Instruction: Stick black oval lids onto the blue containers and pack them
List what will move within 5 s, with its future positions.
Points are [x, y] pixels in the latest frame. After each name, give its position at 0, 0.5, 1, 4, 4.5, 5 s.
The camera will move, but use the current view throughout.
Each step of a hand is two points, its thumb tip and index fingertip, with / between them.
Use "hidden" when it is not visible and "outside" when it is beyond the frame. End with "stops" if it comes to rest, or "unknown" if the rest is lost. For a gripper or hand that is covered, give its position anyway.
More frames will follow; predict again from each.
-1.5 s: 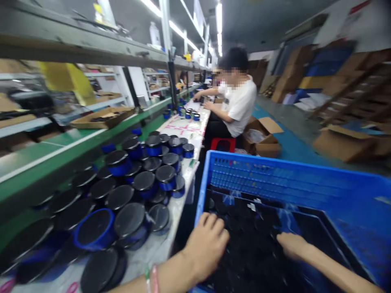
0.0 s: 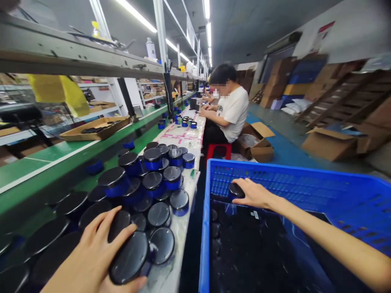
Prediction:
blue container with black lid: [236, 190] [219, 200] hidden hidden hidden hidden
left hand: [137, 268]/[135, 229] [128, 273]/[128, 217] [120, 178]/[112, 159] unknown
right hand: [235, 200]/[233, 183] [217, 201]/[215, 198] unknown

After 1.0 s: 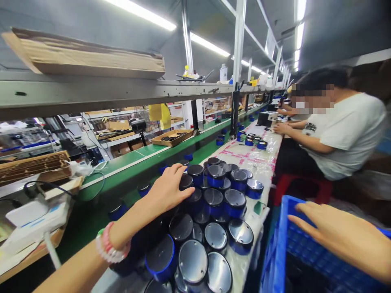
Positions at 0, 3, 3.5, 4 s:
blue container with black lid: hidden [158, 289] [158, 289] outside

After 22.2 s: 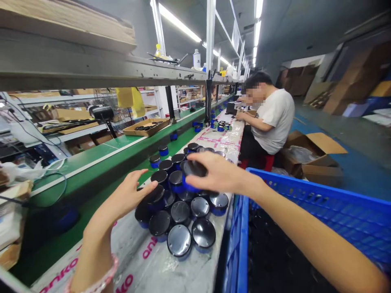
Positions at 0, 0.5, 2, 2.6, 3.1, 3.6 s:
blue container with black lid: [195, 174] [190, 198] [182, 225] [167, 218] [157, 216] [160, 216]
left hand: [157, 181]/[149, 171] [154, 180]/[150, 172] [157, 180]/[153, 171] [167, 179]/[162, 172] [156, 196]/[156, 195] [157, 181]/[153, 185]
right hand: [187, 179]/[186, 161] [189, 207]/[197, 175] [184, 260]/[171, 211] [176, 228]/[175, 203] [171, 230]/[170, 201] [158, 227]/[160, 188]

